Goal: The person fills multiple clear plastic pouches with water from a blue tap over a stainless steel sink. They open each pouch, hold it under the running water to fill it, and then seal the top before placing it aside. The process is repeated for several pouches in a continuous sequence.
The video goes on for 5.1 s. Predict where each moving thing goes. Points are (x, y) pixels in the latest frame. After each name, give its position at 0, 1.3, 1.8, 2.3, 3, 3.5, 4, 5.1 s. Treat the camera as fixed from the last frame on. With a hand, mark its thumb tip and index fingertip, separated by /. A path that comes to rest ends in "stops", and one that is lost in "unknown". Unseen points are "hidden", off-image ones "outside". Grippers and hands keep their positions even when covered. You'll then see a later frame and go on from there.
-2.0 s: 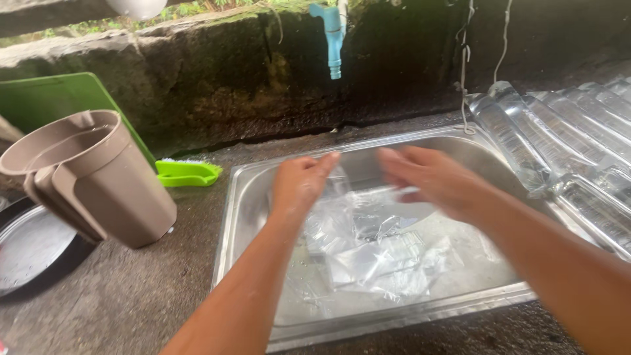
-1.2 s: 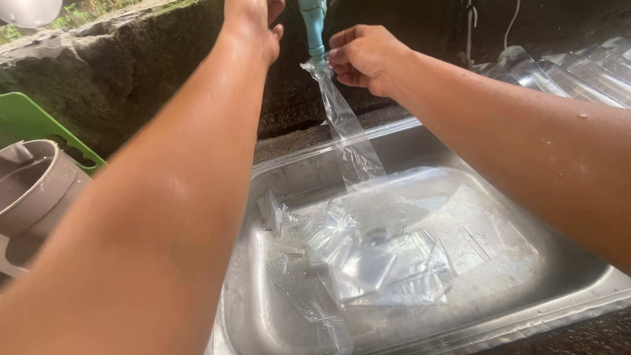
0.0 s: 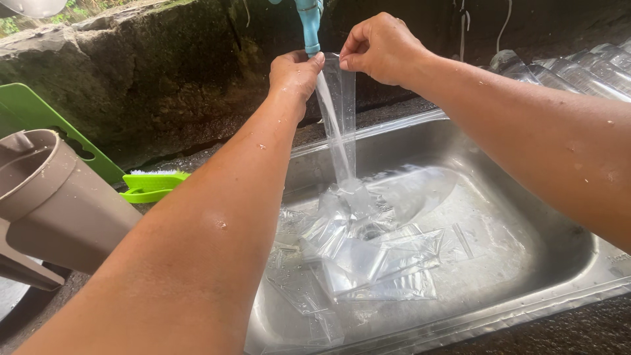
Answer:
clear plastic pouch: (341, 138) (339, 139) (339, 140) (347, 138) (348, 144) (347, 155) (346, 162) (336, 144)
left hand: (322, 55)/(315, 56) (322, 61)/(312, 62) (322, 62)/(312, 62) (327, 60)/(314, 65) (322, 60)/(311, 63) (327, 94)/(332, 105) (344, 106)/(338, 107) (324, 85)/(321, 82)
right hand: (344, 66)/(347, 61) (347, 70)/(344, 65) (348, 67)/(345, 65) (353, 52)/(349, 53) (345, 53)/(343, 56) (341, 79)/(338, 83) (344, 93)/(346, 90) (337, 90)/(341, 95)

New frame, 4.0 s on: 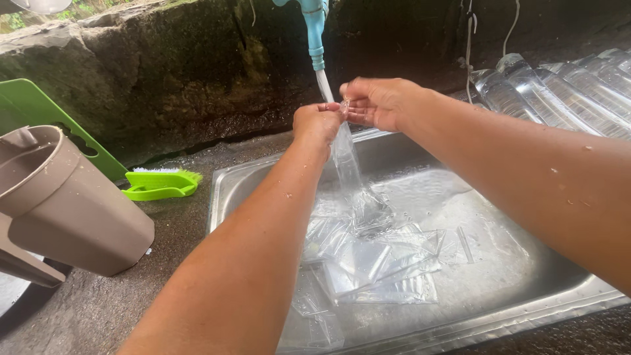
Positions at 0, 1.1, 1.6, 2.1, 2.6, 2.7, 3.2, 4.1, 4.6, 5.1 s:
clear plastic pouch: (348, 166) (339, 147) (339, 135) (343, 126) (342, 125) (340, 123) (334, 125) (363, 141) (343, 177) (417, 175)
blue tap handle: (283, 2) (283, 2) (283, 2) (283, 2) (283, 2) (283, 2) (277, 3) outside stops
left hand: (347, 110)/(341, 111) (328, 88)/(324, 85) (312, 81)/(307, 72) (320, 68)/(296, 54) (323, 66)/(292, 47) (323, 66)/(291, 47) (321, 66)/(289, 50) (347, 70)/(313, 51) (359, 67)/(378, 66) outside/(444, 18)
right hand: (348, 97)/(349, 93) (341, 93)/(344, 99) (329, 68)/(329, 63) (338, 55)/(336, 50) (354, 49)/(352, 51) (357, 42)/(353, 40) (276, 6)/(293, 10) (358, 77)/(351, 71) (338, 56)/(326, 48) (443, 83)/(383, 81)

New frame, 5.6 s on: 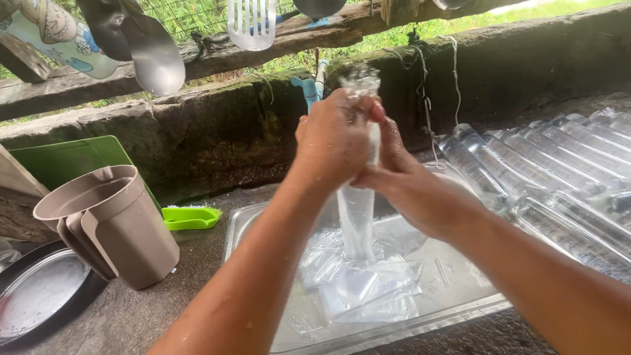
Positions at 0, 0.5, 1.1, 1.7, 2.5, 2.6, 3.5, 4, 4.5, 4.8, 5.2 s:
clear plastic pouch: (357, 197) (363, 247) (373, 279) (357, 278) (356, 261) (357, 263) (354, 264) (355, 262) (354, 259) (350, 261) (350, 266)
left hand: (366, 106)/(376, 114) (365, 171)/(369, 171) (376, 212)/(370, 208) (353, 229)/(362, 231) (358, 213)/(364, 212) (361, 211)/(360, 211) (359, 214)/(353, 210) (354, 211)/(351, 214) (345, 210)/(343, 213) (343, 212)/(341, 212) (351, 219)/(338, 219)
right hand: (349, 174)/(369, 99) (346, 239)/(350, 177) (360, 194)/(362, 198) (372, 210)/(368, 214) (380, 229)/(372, 223) (375, 232)/(346, 229) (370, 205)/(367, 201) (358, 215)/(355, 202) (350, 209)/(344, 209) (350, 206)/(354, 206) (355, 207)/(357, 215)

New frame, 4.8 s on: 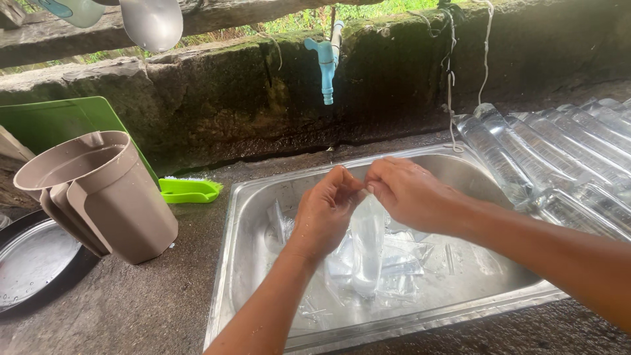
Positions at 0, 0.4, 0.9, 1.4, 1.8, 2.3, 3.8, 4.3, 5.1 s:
clear plastic pouch: (367, 247) (367, 252) (368, 256) (408, 170) (577, 217) outside hidden hidden hidden
left hand: (363, 194)/(361, 194) (373, 203)/(358, 202) (368, 203)/(355, 203) (425, 221)/(396, 200) (548, 156)/(536, 166) outside/(626, 238) (468, 278)/(442, 257) (339, 292)/(329, 277) (310, 227)/(315, 231)
right hand: (370, 187)/(374, 188) (375, 190)/(377, 198) (364, 189)/(368, 199) (470, 120)/(459, 100) (587, 266)/(589, 192) outside (475, 251)/(469, 246) (435, 263)/(436, 260) (572, 92)/(560, 98)

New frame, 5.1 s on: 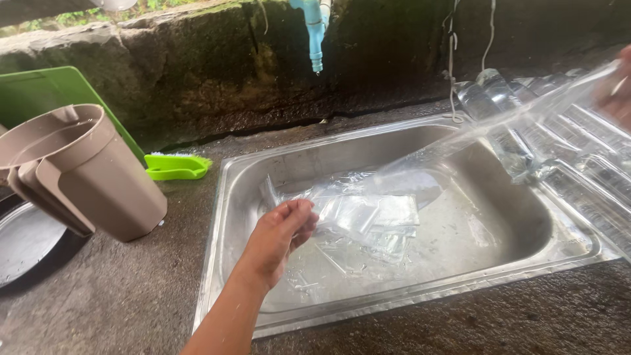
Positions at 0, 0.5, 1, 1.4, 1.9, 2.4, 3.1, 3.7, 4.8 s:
clear plastic pouch: (454, 143) (453, 251) (360, 207) (346, 170) (380, 136) (362, 174) (328, 132) (324, 127) (335, 129)
left hand: (308, 206)/(314, 210) (392, 170)/(417, 187) (344, 165)/(362, 148) (334, 113)/(325, 110) (329, 165)/(335, 175) (301, 154)/(298, 171) (306, 74)/(309, 78) (289, 27)/(291, 37) (316, 69)/(318, 67)
right hand: (590, 54)/(577, 61) (521, 208)/(533, 232) (399, 124)/(384, 134) (348, 116)/(351, 118) (458, 76)/(455, 80) (447, 113)/(439, 132) (328, 67)/(331, 74) (329, 66)/(329, 68) (340, 74)/(338, 71)

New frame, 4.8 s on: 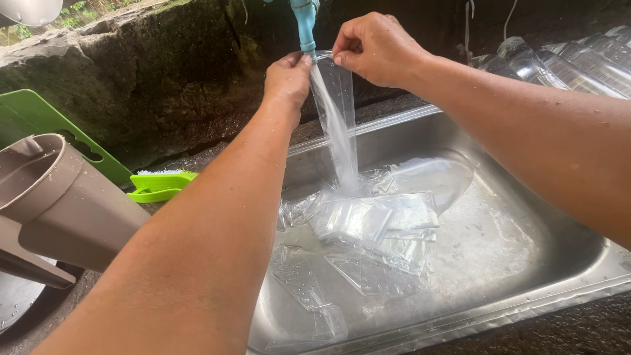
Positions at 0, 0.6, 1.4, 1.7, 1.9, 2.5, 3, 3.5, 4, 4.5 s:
right hand: (341, 61)/(338, 57) (333, 56)/(334, 52) (335, 62)/(340, 57) (342, 60)/(340, 54) (342, 58)/(332, 49) (338, 63)/(345, 59) (338, 62)/(346, 62) (341, 65)/(344, 59) (341, 63)/(344, 56) (275, 41)/outside

